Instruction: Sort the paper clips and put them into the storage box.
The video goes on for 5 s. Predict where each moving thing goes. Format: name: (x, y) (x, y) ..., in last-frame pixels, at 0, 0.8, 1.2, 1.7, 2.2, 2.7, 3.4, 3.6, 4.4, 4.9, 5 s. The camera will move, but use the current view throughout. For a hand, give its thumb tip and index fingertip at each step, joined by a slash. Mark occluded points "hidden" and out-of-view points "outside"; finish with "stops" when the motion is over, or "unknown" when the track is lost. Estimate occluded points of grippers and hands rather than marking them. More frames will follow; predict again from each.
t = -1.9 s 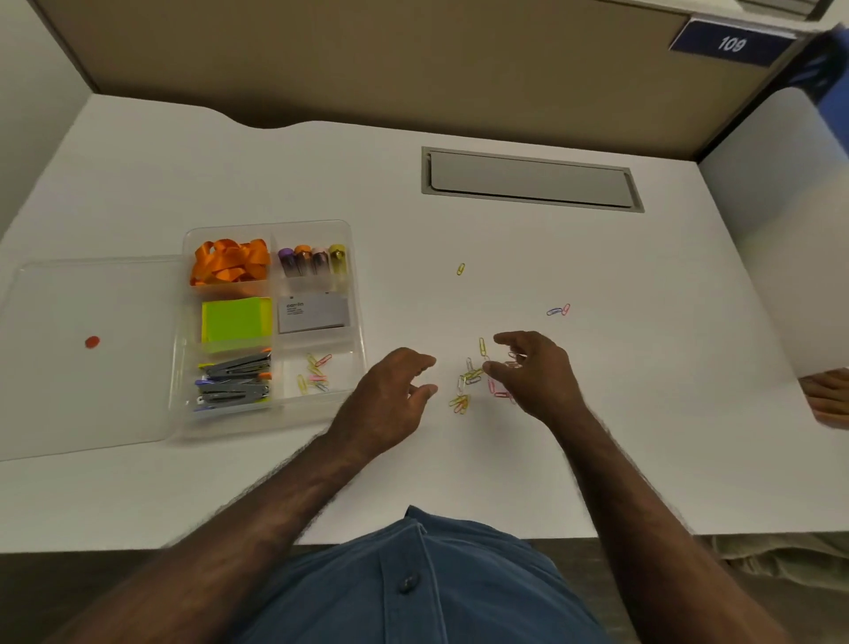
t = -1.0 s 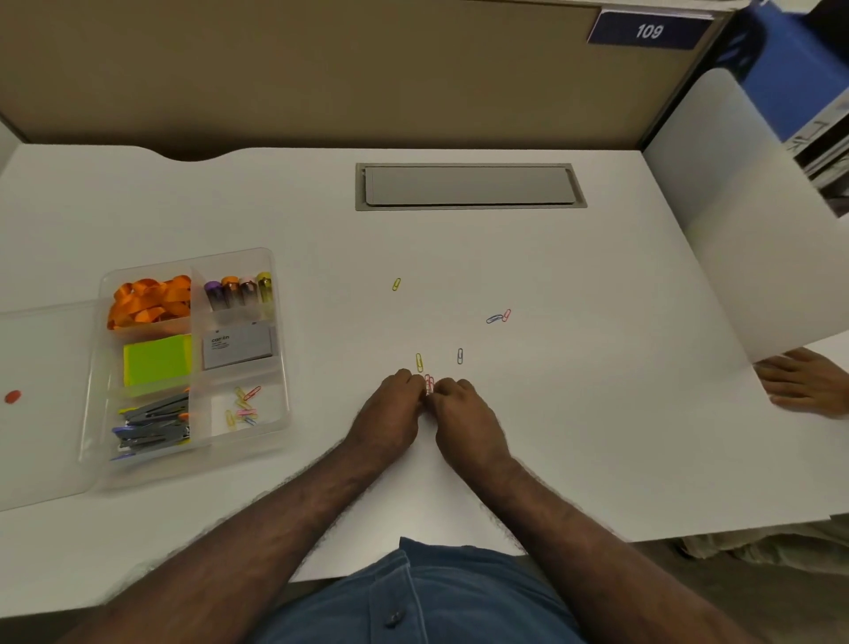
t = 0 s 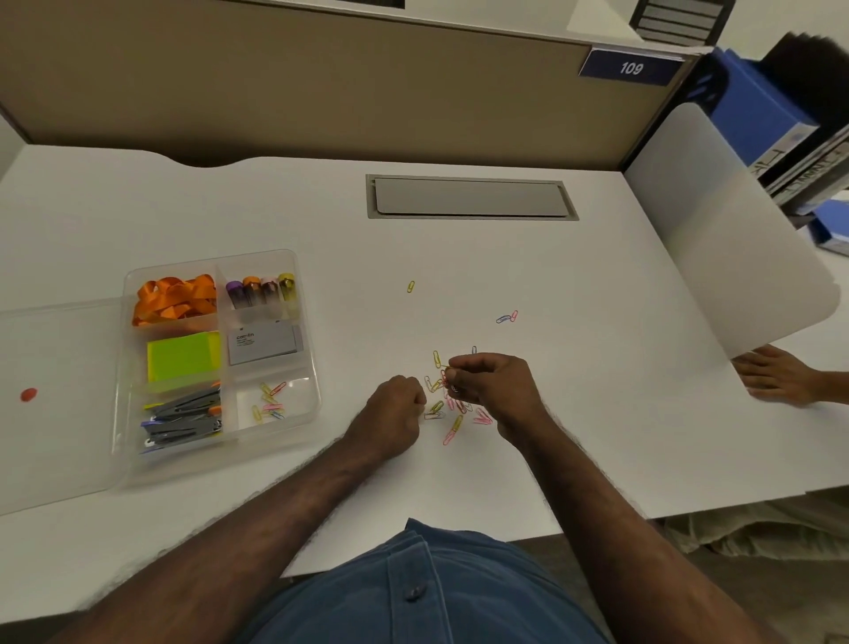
bunch of colored paper clips: (442, 384) (267, 383) hidden hidden hidden hidden hidden hidden hidden hidden hidden
bunch of colored paper clips: hidden (446, 391) (446, 391) (446, 391) (450, 385) (441, 380) (431, 379) (397, 363) (289, 397) hidden hidden
left hand: (415, 403)/(419, 404) (250, 371)/(256, 368) (270, 373)/(272, 366) (419, 441)/(409, 426) (445, 410)/(435, 397) (440, 389)/(433, 384) (417, 382)/(414, 387) (387, 368)/(384, 372) (270, 372)/(267, 366) (402, 443)/(390, 410) (419, 455)/(398, 409)
right hand: (449, 376)/(452, 366) (288, 373)/(272, 367) (317, 362)/(296, 345) (467, 433)/(474, 388) (456, 402)/(450, 374) (460, 393)/(431, 368) (447, 380)/(439, 376) (406, 370)/(399, 361) (310, 357)/(290, 347) (479, 330)/(489, 310) (498, 327)/(521, 305)

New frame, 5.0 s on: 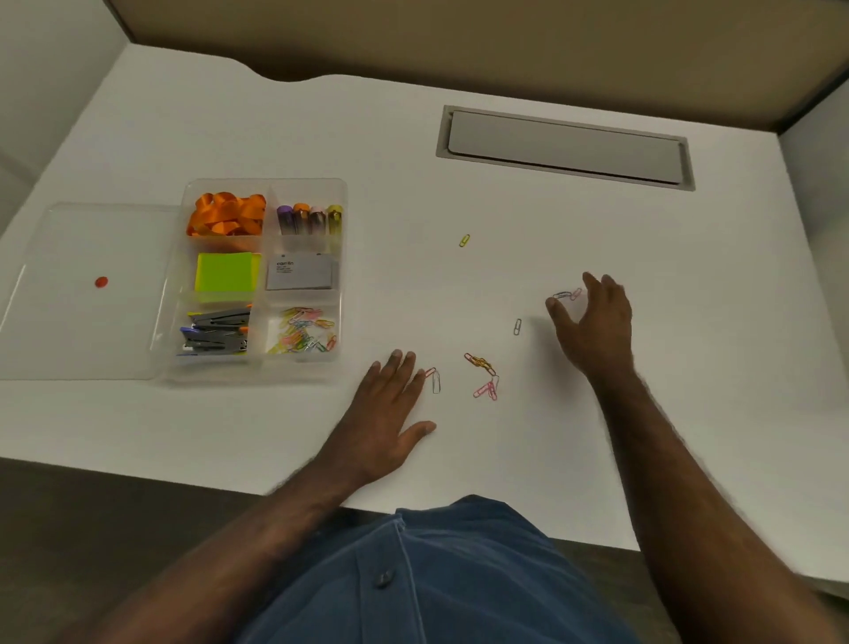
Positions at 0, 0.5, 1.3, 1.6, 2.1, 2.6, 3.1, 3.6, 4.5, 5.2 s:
bunch of colored paper clips: (483, 374) (483, 374) (483, 374) (467, 363) (483, 378) (455, 384) (447, 399) (439, 381) (287, 328) hidden
left hand: (430, 420)/(420, 368) (473, 392)/(457, 340) (447, 293)/(446, 260) (445, 355)/(452, 323) (427, 423)/(439, 397) (445, 393)/(441, 357) (455, 416)/(451, 384) (434, 382)/(428, 382) (263, 310)/(272, 300) (411, 395)/(414, 382)
right hand: (552, 304)/(587, 284) (498, 347)/(521, 309) (466, 276)/(457, 250) (484, 349)/(471, 316) (516, 389)/(524, 357) (475, 396)/(471, 345) (461, 404)/(455, 392) (454, 390)/(462, 397) (305, 298)/(296, 288) (454, 381)/(452, 370)

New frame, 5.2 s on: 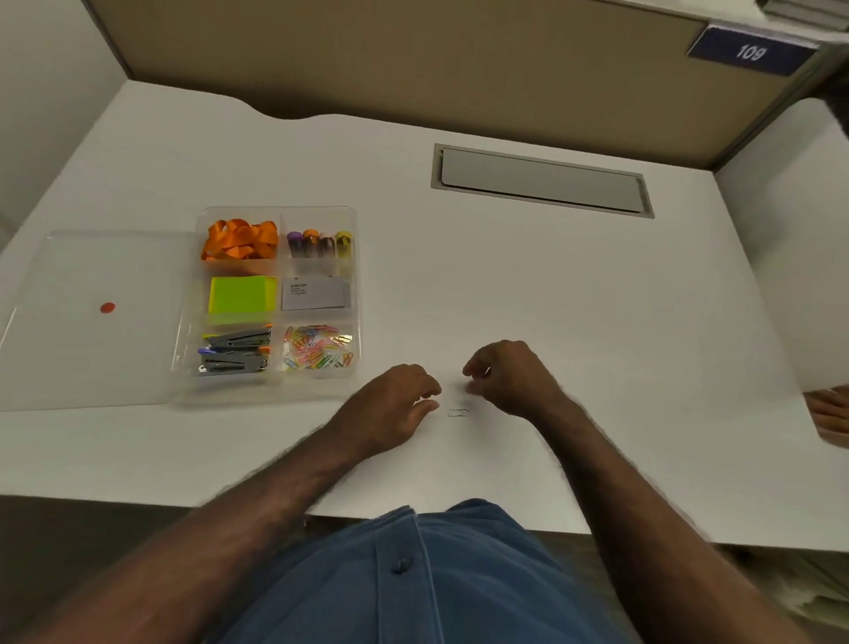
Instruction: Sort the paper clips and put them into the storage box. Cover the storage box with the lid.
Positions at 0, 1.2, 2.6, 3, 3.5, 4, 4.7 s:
single paper clip: (458, 413) (432, 381) hidden hidden hidden hidden hidden
clear plastic lid with red dot: (107, 309) (107, 309) (107, 309) (105, 316) outside (182, 241) (276, 276)
left hand: (433, 402)/(434, 391) (422, 384)/(427, 383) (29, 364)/outside outside outside (49, 286)/(71, 287) (171, 307)/(179, 303)
right hand: (470, 388)/(467, 379) (446, 385)/(444, 384) (62, 421)/(131, 364) (50, 417)/(108, 371) (25, 364)/(81, 332) (268, 268)/(289, 264) (356, 305)/(364, 299)

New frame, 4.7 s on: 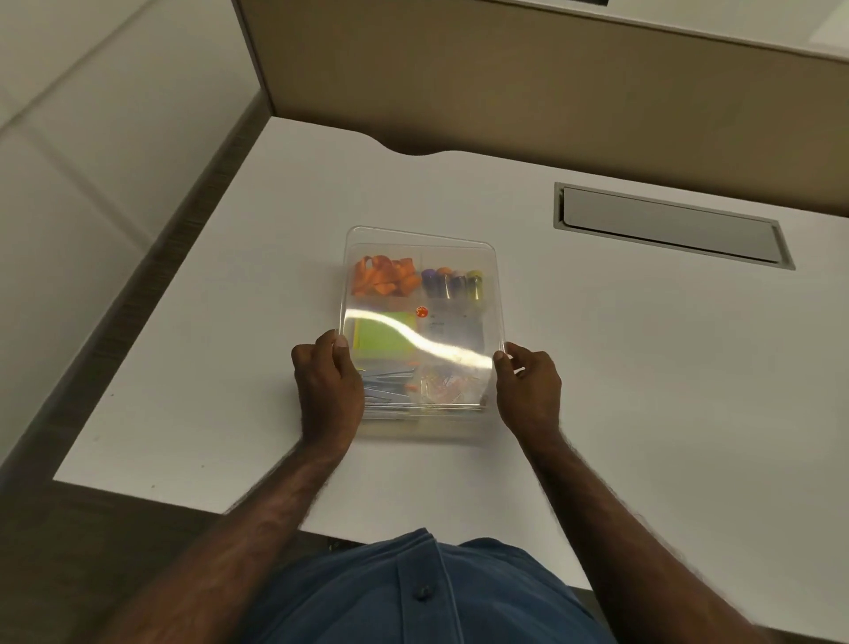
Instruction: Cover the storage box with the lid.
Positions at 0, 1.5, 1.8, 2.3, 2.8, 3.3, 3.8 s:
left hand: (338, 345)/(339, 339) (333, 359)/(339, 377) (320, 304)/(329, 320) (352, 241)/(351, 257) (350, 236)/(354, 261) (338, 331)/(329, 363) (338, 363)/(328, 379)
right hand: (504, 353)/(506, 346) (498, 361)/(495, 363) (506, 305)/(497, 318) (482, 250)/(480, 259) (493, 254)/(483, 258) (489, 360)/(490, 364) (487, 412)/(496, 408)

